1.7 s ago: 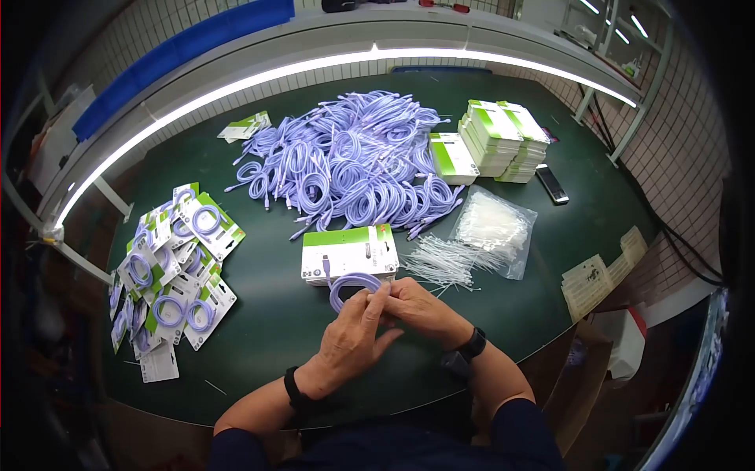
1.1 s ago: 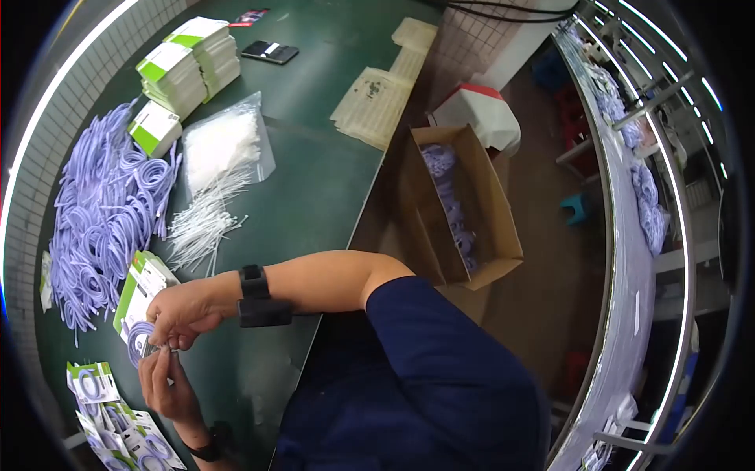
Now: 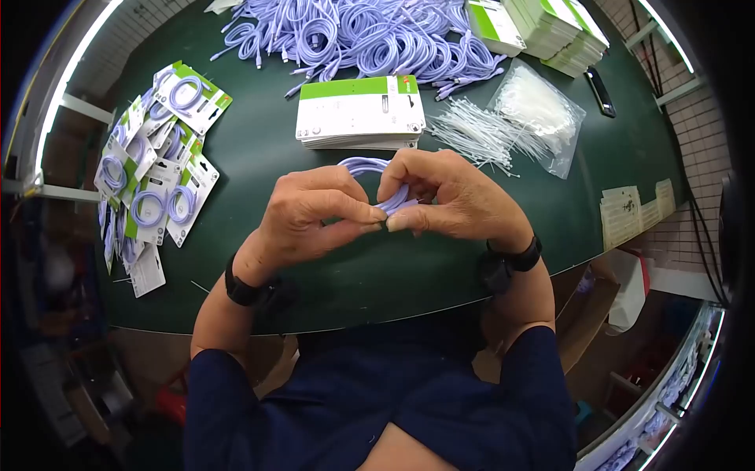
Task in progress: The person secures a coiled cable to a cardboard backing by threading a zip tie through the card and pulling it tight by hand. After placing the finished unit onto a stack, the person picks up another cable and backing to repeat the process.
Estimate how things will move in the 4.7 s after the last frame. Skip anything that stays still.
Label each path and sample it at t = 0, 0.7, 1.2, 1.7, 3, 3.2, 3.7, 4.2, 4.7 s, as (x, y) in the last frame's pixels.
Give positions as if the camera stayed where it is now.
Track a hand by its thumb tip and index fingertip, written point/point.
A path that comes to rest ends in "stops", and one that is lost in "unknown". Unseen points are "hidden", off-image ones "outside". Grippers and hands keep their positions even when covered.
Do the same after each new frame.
coiled purple cable: (373, 185) (357, 164) (431, 88) (431, 88) (395, 123) (387, 135) (360, 180) (369, 164) (362, 158)
green and white backing card: (360, 107) (360, 107) (360, 107) (366, 107) (365, 189) (355, 205) (360, 189) (372, 179) (360, 174)
left hand: (370, 224)/(375, 217) (359, 216)/(360, 212) (371, 134)/(369, 69) (359, 147)/(366, 73) (377, 216)/(375, 197) (365, 233)/(374, 227) (340, 212)/(357, 199) (364, 202)/(377, 183) (360, 170)/(363, 160)
right hand: (386, 232)/(393, 205) (379, 217)/(375, 202) (431, 131)/(434, 116) (430, 126)/(431, 113) (388, 161)/(396, 148) (383, 179)/(391, 165) (377, 225)/(375, 208) (386, 208)/(383, 194) (373, 207)/(369, 192)

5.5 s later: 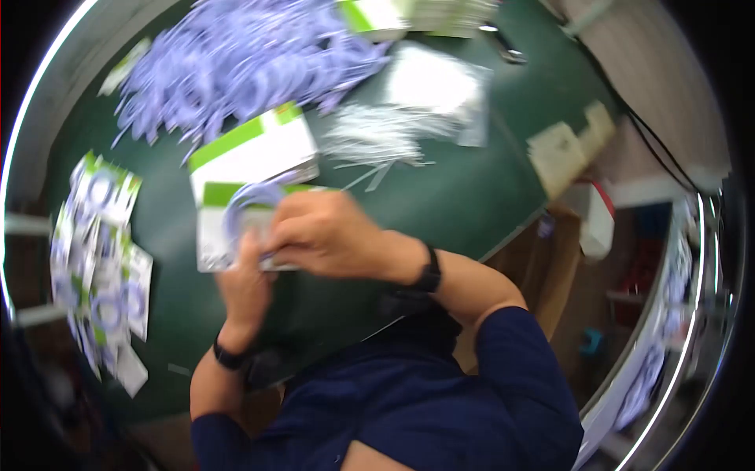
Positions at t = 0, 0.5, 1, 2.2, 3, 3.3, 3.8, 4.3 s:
coiled purple cable: (256, 214) (204, 179) (265, 150) (240, 115) (214, 198) (244, 244) (271, 262) (308, 288)
green and white backing card: (260, 227) (226, 181) (298, 159) (269, 122) (232, 201) (252, 242) (259, 252) (281, 285)
white zip tie: hidden hidden hidden hidden hidden (404, 122) (326, 140) (303, 176)
left hand: (262, 251)/(255, 223) (226, 191)/(214, 176) (285, 185)/(255, 146) (265, 154)/(244, 112) (221, 214)/(211, 191) (232, 246)/(234, 227) (263, 263)/(253, 246) (279, 287)/(268, 266)
right hand: (277, 258)/(277, 246) (376, 173)/(376, 168) (389, 156)/(390, 154) (392, 172)/(379, 168) (393, 183)/(387, 174) (398, 128)/(394, 111) (325, 110)/(330, 119) (293, 153)/(293, 152)

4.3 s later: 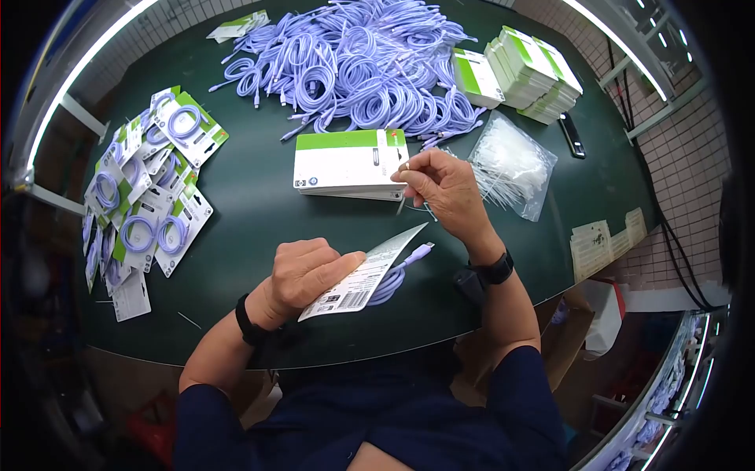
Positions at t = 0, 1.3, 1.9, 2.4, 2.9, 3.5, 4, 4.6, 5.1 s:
coiled purple cable: (387, 283) (436, 308) (434, 306) (436, 304) (435, 304) (399, 292) (340, 175) (352, 176) (349, 170)
green and white backing card: (363, 273) (380, 318) (379, 316) (381, 315) (381, 319) (368, 283) (347, 177) (357, 173) (356, 171)
white zip tie: (405, 194) (375, 259) (373, 267) (375, 254) (396, 278) (402, 250) (343, 241) (351, 222) (352, 229)
left hand: (358, 275)/(362, 252) (361, 313)/(378, 302) (359, 310)/(377, 295) (362, 309)/(379, 296) (366, 307)/(379, 295) (370, 284)/(376, 262) (332, 178)/(327, 174) (345, 181)/(338, 173) (343, 178)/(337, 170)
right hand: (404, 172)/(403, 172) (387, 266)/(390, 247) (377, 264)/(378, 255) (372, 260)/(374, 248) (380, 293)/(376, 283) (407, 199)/(409, 168) (360, 249)/(355, 247) (361, 223)/(360, 216) (349, 242)/(355, 236)

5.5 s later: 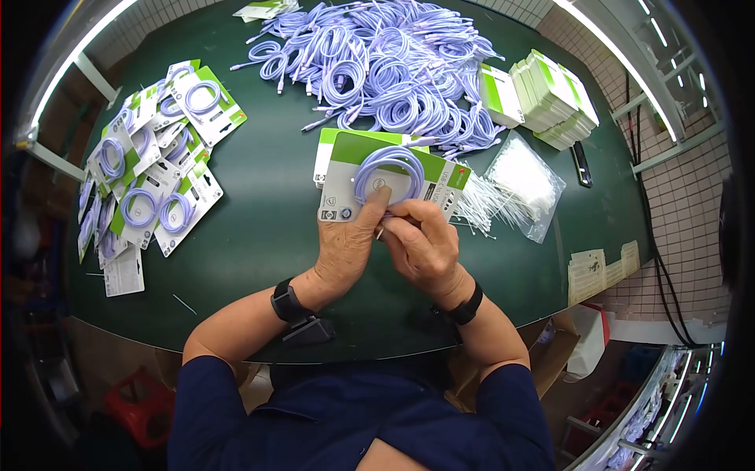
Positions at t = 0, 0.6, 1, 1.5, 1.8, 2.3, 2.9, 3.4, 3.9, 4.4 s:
coiled purple cable: (389, 180) (405, 179) (400, 173) (396, 169) (396, 171) (399, 173) (409, 183) (407, 180) (411, 184) (411, 188)
green and white backing card: (393, 180) (404, 180) (399, 176) (395, 168) (394, 169) (396, 172) (408, 181) stops
white zip tie: (380, 232) (382, 234) (389, 240) (392, 246) (391, 250) (408, 248) (423, 219) (412, 232) (417, 201) (401, 231)
left hand: (381, 190)/(376, 178) (385, 193)/(388, 184) (380, 185)/(377, 165) (383, 180)/(385, 159) (385, 181)/(394, 156) (387, 179)/(393, 156) (393, 194)/(393, 176) (392, 189)/(392, 173) (398, 195)/(399, 186) (396, 196)/(396, 185)
right hand: (382, 227)/(385, 222) (399, 224)/(394, 215) (397, 225)/(394, 216) (388, 237)/(392, 235) (381, 244)/(390, 245) (390, 243)/(407, 240) (414, 218)/(434, 215) (398, 240)/(408, 238) (411, 215)/(411, 205) (409, 238)/(404, 234)

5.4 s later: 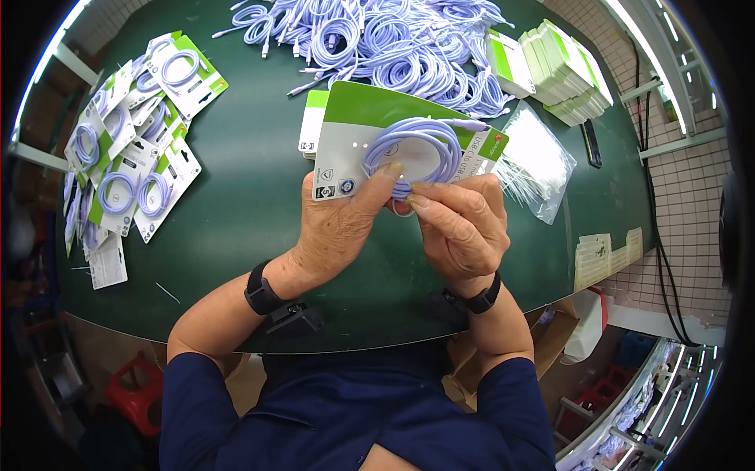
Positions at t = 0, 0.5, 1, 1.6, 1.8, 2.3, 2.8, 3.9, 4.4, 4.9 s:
coiled purple cable: (410, 155) (416, 156) (416, 149) (441, 199) (443, 202) (435, 187) (433, 199) (405, 155) (409, 146) (366, 217)
green and white backing card: (406, 146) (410, 151) (413, 147) (438, 185) (438, 186) (435, 179) (432, 189) (417, 156) (418, 151) (382, 212)
white zip tie: (403, 212) (397, 203) (404, 193) (414, 230) (414, 227) (413, 210) (405, 215) hidden hidden hidden
left hand: (396, 170)/(398, 155) (397, 180)/(400, 165) (400, 175)/(404, 157) (415, 213)/(419, 191) (425, 213)/(430, 192) (418, 198)/(424, 168) (417, 199)/(424, 164) (396, 173)/(398, 141) (377, 158)/(378, 128) (353, 215)/(369, 171)
right hand: (414, 200)/(416, 201) (411, 197)/(412, 190) (428, 185)/(430, 176) (476, 176)/(409, 167) (478, 174)/(408, 173) (454, 184)/(434, 161) (429, 185)/(428, 158) (515, 145)/(479, 138) (466, 162)/(466, 156) (416, 206)/(418, 194)

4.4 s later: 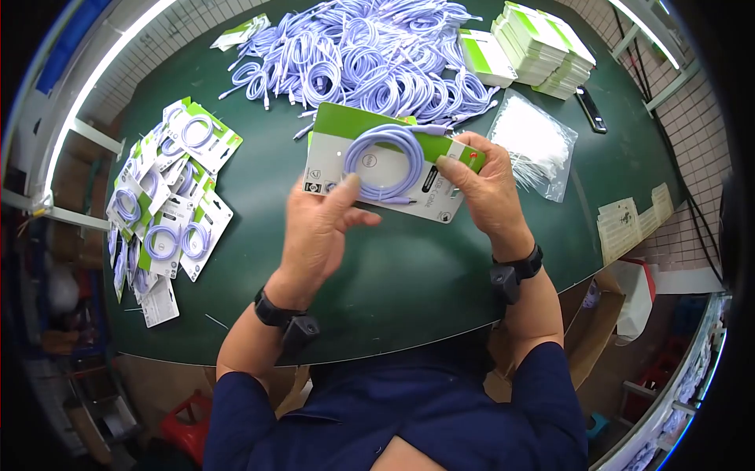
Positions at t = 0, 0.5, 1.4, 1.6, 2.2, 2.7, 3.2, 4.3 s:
coiled purple cable: (383, 161) (366, 228) (373, 228) (375, 228) (372, 228) (365, 228) (385, 235) (413, 245)
green and white backing card: (392, 164) (378, 221) (370, 221) (372, 220) (377, 222) (372, 218) (392, 227) (414, 239)
white zip tie: hidden hidden (368, 203) (369, 202) (368, 203) (367, 199) (385, 209) (403, 220)
left hand: (356, 178)/(357, 154) (354, 228)/(356, 189) (353, 231)/(356, 221) (354, 233)/(357, 220) (350, 232)/(354, 224) (344, 227)/(346, 219) (362, 237)/(367, 228) (390, 248)/(396, 242)
right hand: (436, 162)/(438, 157) (408, 211)/(409, 200) (393, 224)/(395, 212) (395, 224)/(397, 213) (421, 201)/(422, 187) (442, 193)/(446, 179) (450, 166)/(450, 162) (419, 174)/(420, 175)

